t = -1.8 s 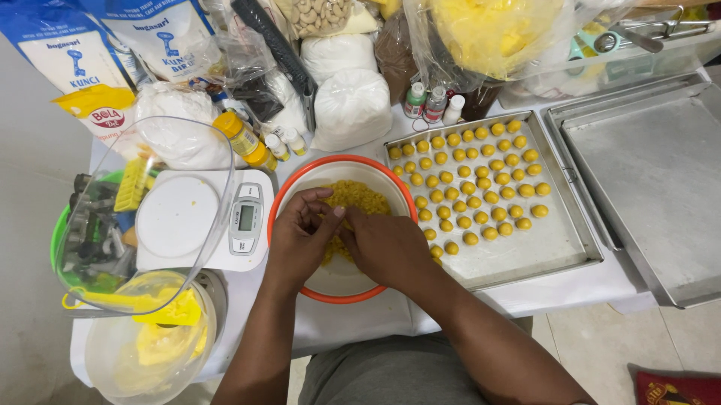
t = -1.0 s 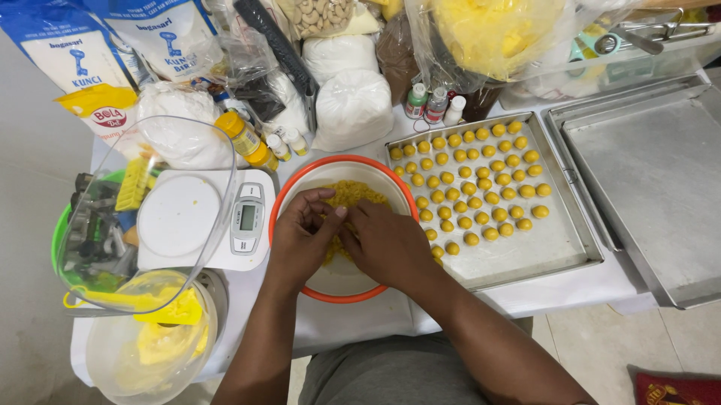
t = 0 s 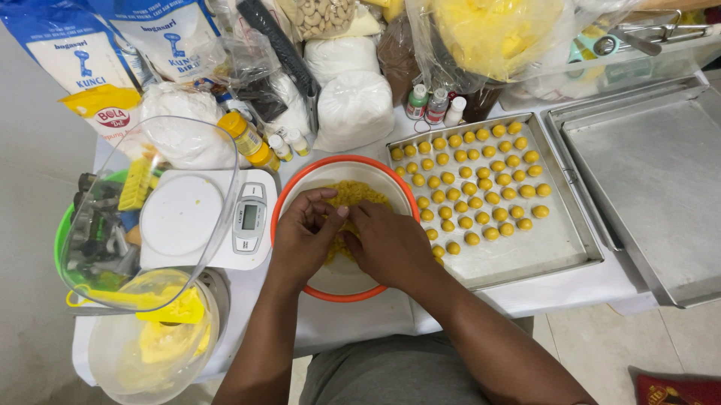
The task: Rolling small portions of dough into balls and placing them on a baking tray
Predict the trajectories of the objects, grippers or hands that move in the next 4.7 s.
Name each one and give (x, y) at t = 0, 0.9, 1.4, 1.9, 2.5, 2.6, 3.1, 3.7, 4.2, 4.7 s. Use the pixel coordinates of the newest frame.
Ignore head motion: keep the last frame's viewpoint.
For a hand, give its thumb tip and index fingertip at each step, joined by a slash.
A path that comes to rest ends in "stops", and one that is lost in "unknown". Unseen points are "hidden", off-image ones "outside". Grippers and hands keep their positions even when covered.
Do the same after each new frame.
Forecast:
left hand: (345, 210)/(335, 194) (343, 209)/(334, 194) (336, 185)/(322, 166) (259, 197)/(306, 164) (248, 203)/(288, 170) (250, 204)/(297, 169) (237, 209)/(273, 176) (253, 195)/(293, 169) (256, 194)/(313, 157) (239, 193)/(288, 160)
right hand: (349, 241)/(354, 223) (352, 238)/(354, 223) (344, 221)/(344, 201) (324, 248)/(304, 214) (320, 275)/(291, 237) (321, 262)/(297, 224) (330, 282)/(299, 251) (327, 255)/(309, 223) (320, 272)/(297, 230) (311, 276)/(290, 230)

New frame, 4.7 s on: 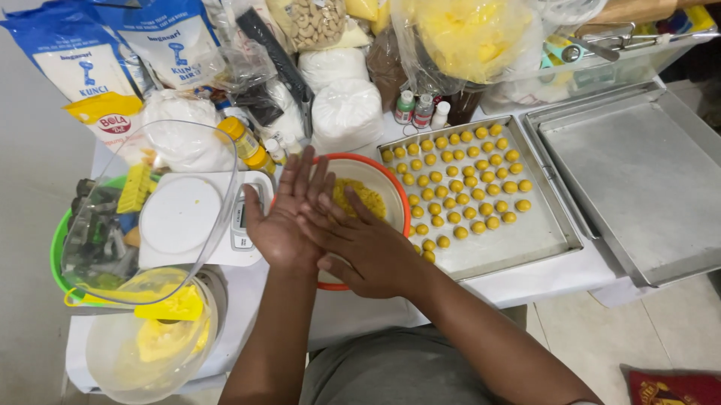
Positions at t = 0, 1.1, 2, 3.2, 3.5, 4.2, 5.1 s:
left hand: (247, 187)/(293, 156) (239, 184)/(277, 159) (283, 178)/(334, 164) (269, 174)/(324, 161) (252, 182)/(310, 158) (258, 184)/(314, 163) (265, 180)/(317, 164)
right hand: (317, 264)/(297, 220) (316, 244)/(313, 206) (325, 253)/(309, 210) (320, 275)/(300, 229) (322, 261)/(308, 215) (319, 268)/(306, 216) (316, 277)/(298, 223)

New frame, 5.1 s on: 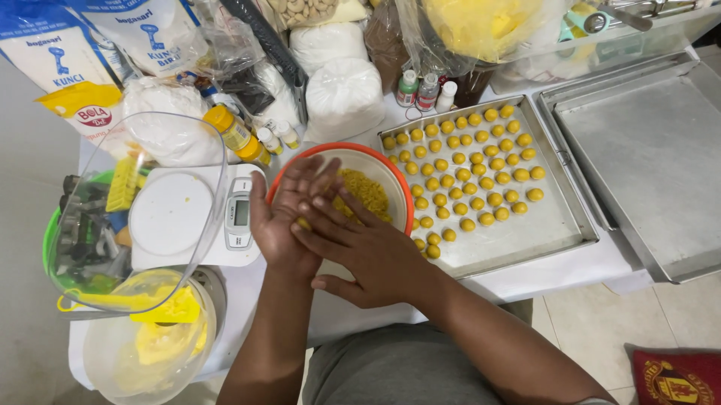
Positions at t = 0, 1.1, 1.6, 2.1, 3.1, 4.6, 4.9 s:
small yellow dough ball: (302, 224) (296, 220) (299, 220) (301, 221) (321, 215) (568, 203) (558, 206)
left hand: (251, 181)/(307, 161) (254, 175)/(298, 162) (257, 175)/(305, 165) (240, 185)/(295, 164) (275, 176)/(334, 167) outside (388, 303)/(366, 305)
right hand: (309, 285)/(288, 229) (308, 285)/(290, 226) (317, 265)/(300, 216) (316, 269)/(301, 219) (324, 243)/(319, 199) (559, 206)/(575, 200) (554, 209)/(562, 195)

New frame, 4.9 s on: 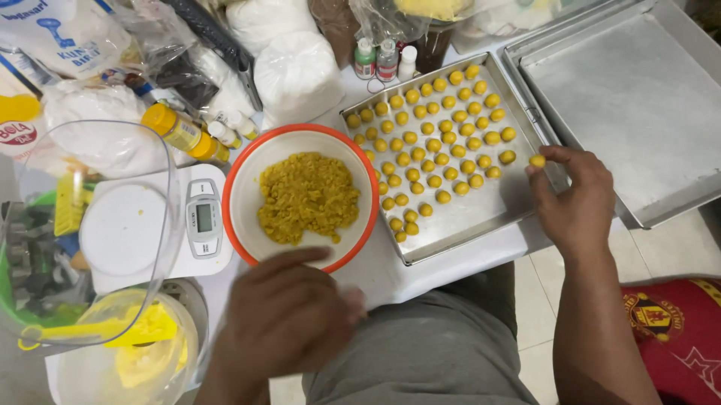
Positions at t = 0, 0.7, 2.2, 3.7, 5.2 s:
small yellow dough ball: (537, 162) (519, 162) stops
left hand: (367, 301)/(344, 308) (352, 258)/(349, 241) (425, 325)/(418, 287) (398, 338)/(409, 299) (400, 328)/(404, 299)
right hand: (533, 166)/(541, 151) (517, 171)/(520, 152) (432, 356)/(375, 322) (434, 355)/(377, 326) (455, 332)/(387, 318)

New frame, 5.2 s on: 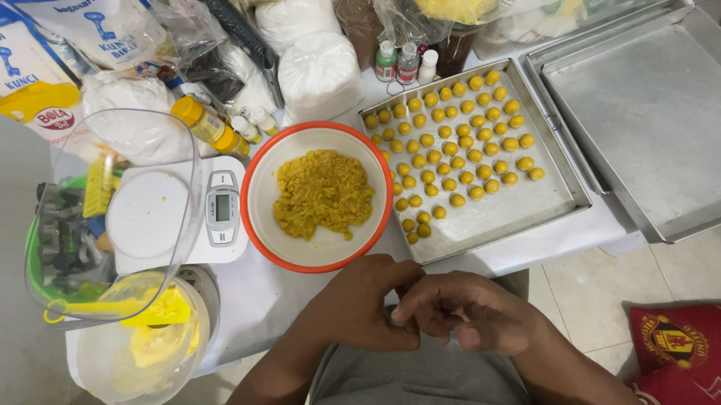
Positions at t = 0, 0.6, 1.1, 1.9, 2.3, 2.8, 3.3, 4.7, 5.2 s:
left hand: (410, 330)/(415, 303) (412, 332)/(418, 301) (448, 346)/(453, 340) (431, 352)/(441, 329) (431, 362)/(434, 324) (428, 329)/(434, 277) (298, 209)/(281, 187) (277, 238)/(271, 231) (274, 242)/(270, 235)
right hand: (466, 334)/(398, 319) (461, 329)/(396, 316) (492, 342)/(407, 342) (468, 338)/(389, 345) (457, 335)/(383, 368) (414, 322)/(375, 314) (362, 185)/(357, 166) (338, 199)/(337, 190) (352, 213)/(343, 204)

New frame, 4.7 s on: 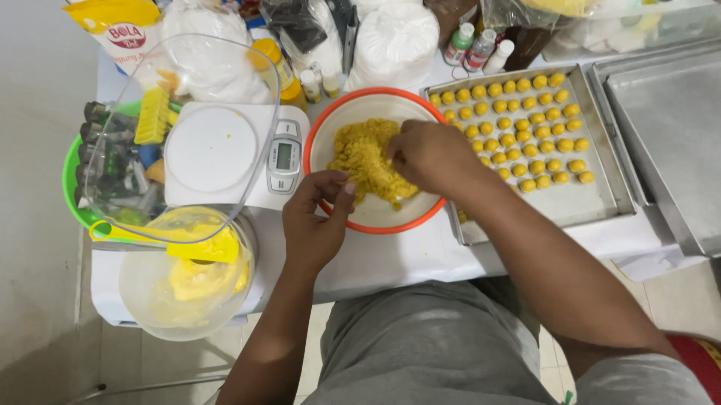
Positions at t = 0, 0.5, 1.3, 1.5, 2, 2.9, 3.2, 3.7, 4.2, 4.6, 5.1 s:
small yellow dough ball: hidden hidden hidden hidden hidden hidden (377, 172) (389, 175) (377, 165) (407, 171) hidden
left hand: (350, 187)/(346, 179) (348, 191)/(345, 183) (310, 127)/(350, 113) (298, 121)/(344, 101) (299, 133)/(345, 100) (365, 164)/(363, 154) (372, 165)/(376, 154) (383, 173)/(384, 158) (372, 169)/(375, 155) (414, 179)/(401, 158) (330, 139)/(393, 109)
right hand: (398, 166)/(396, 158) (408, 183)/(397, 173) (358, 171)/(351, 146) (351, 216)/(338, 169) (345, 232)/(329, 170) (375, 179)/(374, 161) (386, 177)/(383, 168) (391, 184)/(392, 164) (415, 163)/(407, 154) (414, 177)/(412, 152) (385, 246)/(374, 184)

